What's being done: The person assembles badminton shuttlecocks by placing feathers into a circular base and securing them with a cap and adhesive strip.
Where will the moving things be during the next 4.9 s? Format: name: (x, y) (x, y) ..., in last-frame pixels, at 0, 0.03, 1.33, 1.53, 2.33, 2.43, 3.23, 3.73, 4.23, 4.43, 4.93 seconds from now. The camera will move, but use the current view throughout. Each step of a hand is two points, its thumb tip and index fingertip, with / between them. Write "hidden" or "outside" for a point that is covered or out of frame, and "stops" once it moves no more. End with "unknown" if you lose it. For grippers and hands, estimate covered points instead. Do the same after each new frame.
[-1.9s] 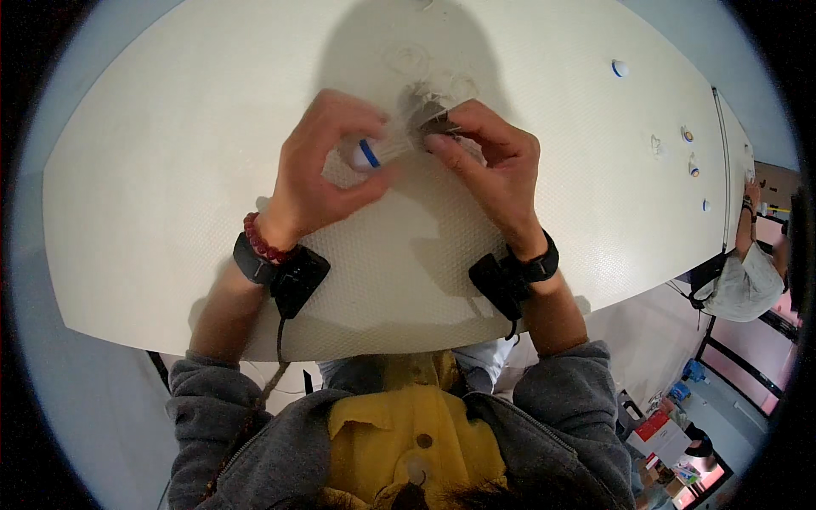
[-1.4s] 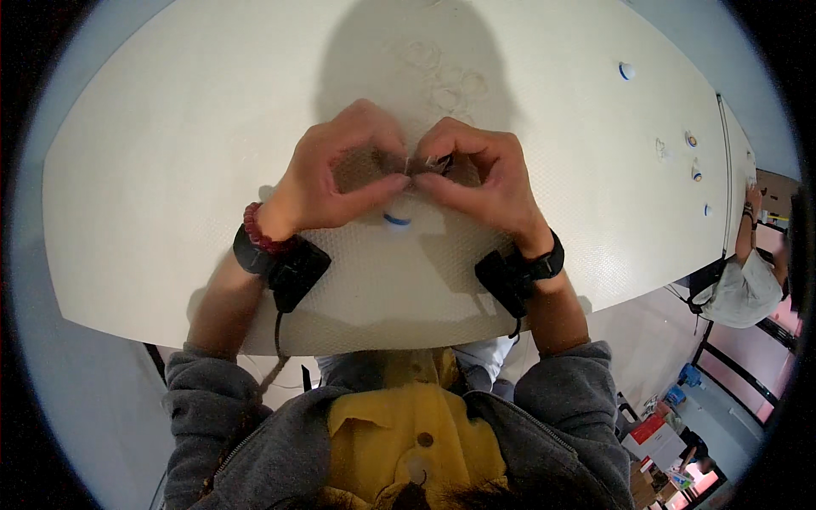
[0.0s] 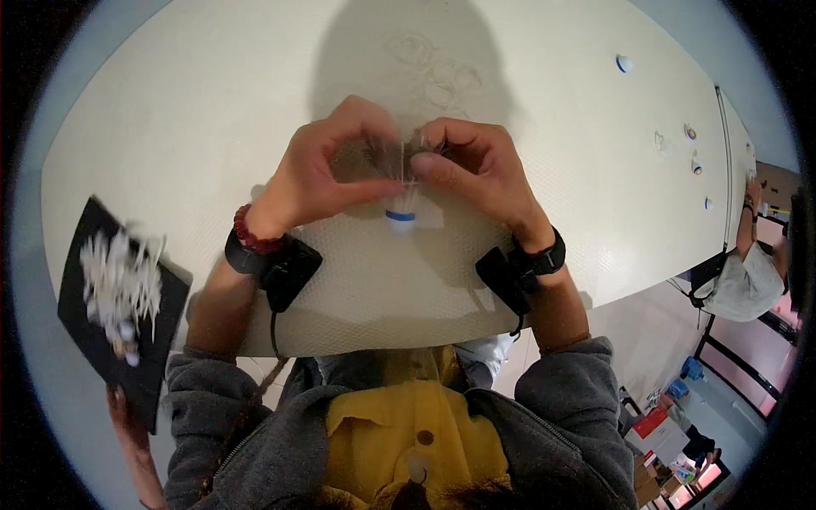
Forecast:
left hand: (394, 186)/(394, 141) (393, 186)/(394, 141) (384, 169)/(389, 132) (388, 176)/(392, 147) (386, 179)/(384, 159) (385, 180)/(384, 159) (387, 182)/(381, 160) (388, 179)/(383, 158) (387, 184)/(376, 159) (386, 182)/(380, 162) (376, 162)/(381, 142)
right hand: (415, 169)/(411, 160) (416, 170)/(411, 161) (425, 167)/(424, 152) (415, 177)/(415, 160) (411, 167)/(411, 154) (409, 165)/(413, 154) (408, 193)/(400, 166) (411, 173)/(409, 164) (416, 172)/(414, 152) (414, 175)/(410, 152) (440, 147)/(433, 117)

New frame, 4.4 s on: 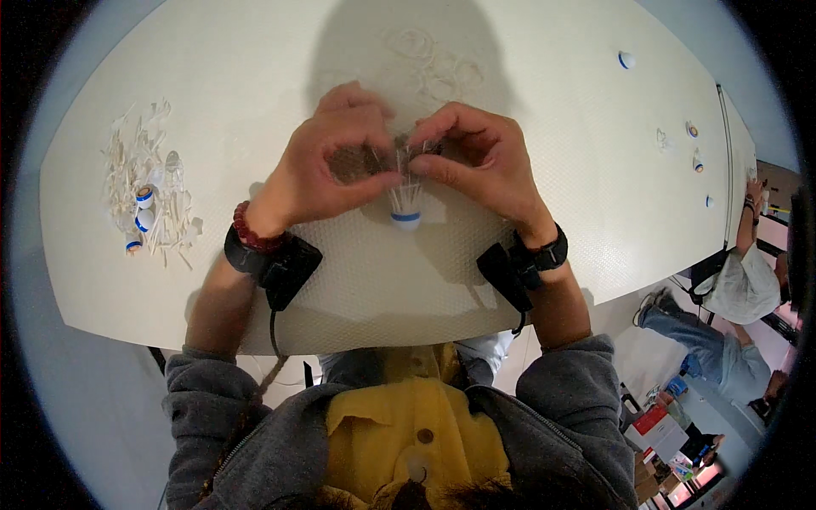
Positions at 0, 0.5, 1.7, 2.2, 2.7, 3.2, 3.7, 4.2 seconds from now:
dark-feathered shuttlecock with blue-banded white base: (405, 181) (415, 174) (428, 185) (429, 182) (421, 182) (418, 183) (413, 172) (423, 175)
left hand: (387, 177)/(382, 157) (377, 157)/(382, 136) (387, 174)/(393, 139) (391, 177)/(395, 157) (392, 176)/(394, 154) (392, 186)/(385, 163) (389, 162)/(388, 142) (392, 167)/(390, 139)
right hand: (416, 170)/(412, 147) (443, 141)/(436, 112) (432, 163)/(425, 137) (425, 164)/(430, 155) (417, 167)/(426, 160) (413, 163)/(419, 158) (417, 169)/(428, 154) (425, 159)/(427, 151)

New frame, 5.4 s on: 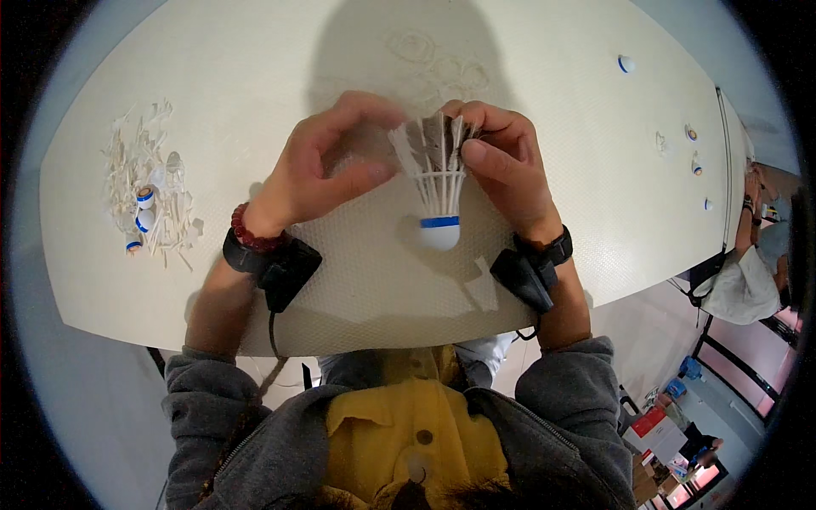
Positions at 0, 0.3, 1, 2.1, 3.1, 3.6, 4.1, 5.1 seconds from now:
dark-feathered shuttlecock with blue-banded white base: (437, 178) (432, 162) (394, 175) (400, 167) (465, 75) (660, 120) (665, 100) (659, 73)
left hand: (386, 165)/(396, 127) (383, 172)/(391, 136) (386, 170)/(396, 147) (379, 166)/(387, 141) (337, 108)/(347, 83) (347, 118)/(356, 105) (334, 118)/(342, 103) (283, 170)/(285, 147)
right hand: (454, 154)/(448, 150) (455, 143)/(423, 111) (416, 163)/(413, 146) (422, 149)/(421, 141) (496, 111)/(506, 101) (674, 137)/(667, 136) (659, 106)/(662, 113) (648, 133)/(661, 124)

